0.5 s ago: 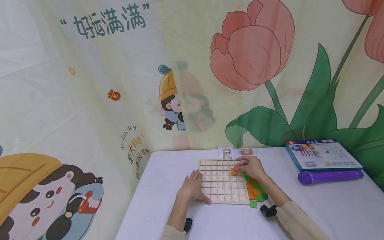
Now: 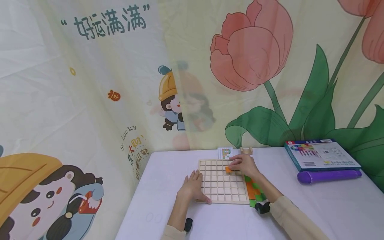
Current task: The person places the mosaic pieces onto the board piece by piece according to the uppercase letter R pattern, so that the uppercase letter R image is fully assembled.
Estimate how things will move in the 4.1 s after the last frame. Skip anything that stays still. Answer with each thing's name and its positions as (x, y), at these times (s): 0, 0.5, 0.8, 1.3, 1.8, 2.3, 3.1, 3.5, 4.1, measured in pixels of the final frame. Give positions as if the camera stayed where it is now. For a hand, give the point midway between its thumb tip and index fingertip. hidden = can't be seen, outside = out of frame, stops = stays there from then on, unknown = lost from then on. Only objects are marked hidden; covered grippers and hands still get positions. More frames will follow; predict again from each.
orange square tile: (228, 170) (225, 167) (221, 167) (216, 166) stops
right hand: (229, 163) (226, 162) (222, 161) (217, 161) (214, 162) (213, 163) (217, 161) (226, 159) (237, 162)

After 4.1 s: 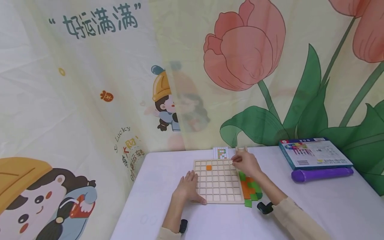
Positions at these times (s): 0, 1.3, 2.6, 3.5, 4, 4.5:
light green square tile: hidden (241, 173) (225, 166) (216, 167) stops
right hand: (232, 162) (241, 170) (225, 162) (217, 161) (216, 164) (217, 165)

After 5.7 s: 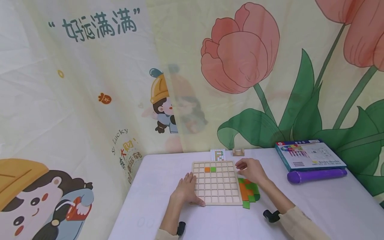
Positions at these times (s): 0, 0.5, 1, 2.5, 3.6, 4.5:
orange square tile: (247, 181) (247, 181) (247, 182) (230, 169) (218, 170) (219, 170)
right hand: (237, 169) (246, 179) (248, 181) (231, 165) (219, 166) (229, 163)

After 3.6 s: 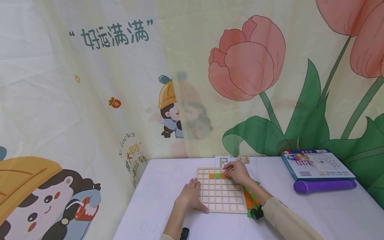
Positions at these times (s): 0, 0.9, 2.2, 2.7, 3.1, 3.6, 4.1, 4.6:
dark green quarter-circle tile: hidden hidden (257, 183) (248, 179) (241, 177) (234, 176) (231, 176) (229, 176)
right hand: (224, 172) (234, 169) (254, 179) (248, 176) (241, 174) (235, 172) (231, 172) (229, 173)

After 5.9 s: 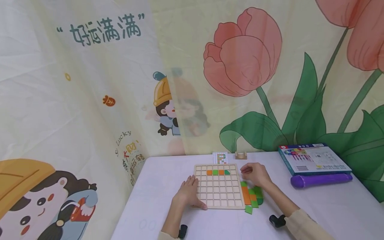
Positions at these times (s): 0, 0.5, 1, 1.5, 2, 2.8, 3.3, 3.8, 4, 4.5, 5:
light green square tile: (244, 184) (244, 184) (243, 184) (243, 184) (239, 179) (229, 176) stops
right hand: (241, 175) (243, 181) (243, 182) (243, 182) (239, 175) (229, 173) (228, 174) (228, 176) (229, 175) (240, 175) (251, 181)

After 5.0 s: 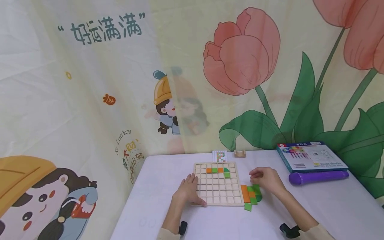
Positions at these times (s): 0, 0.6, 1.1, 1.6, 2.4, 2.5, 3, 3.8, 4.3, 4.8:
dark green quarter-circle tile: (259, 198) (259, 198) (259, 199) (257, 197) (241, 186) (238, 185) (231, 181) (227, 180) stops
right hand: (250, 178) (259, 195) (257, 200) (257, 195) (239, 180) (237, 180) (231, 176) (228, 177) (228, 177) (235, 171)

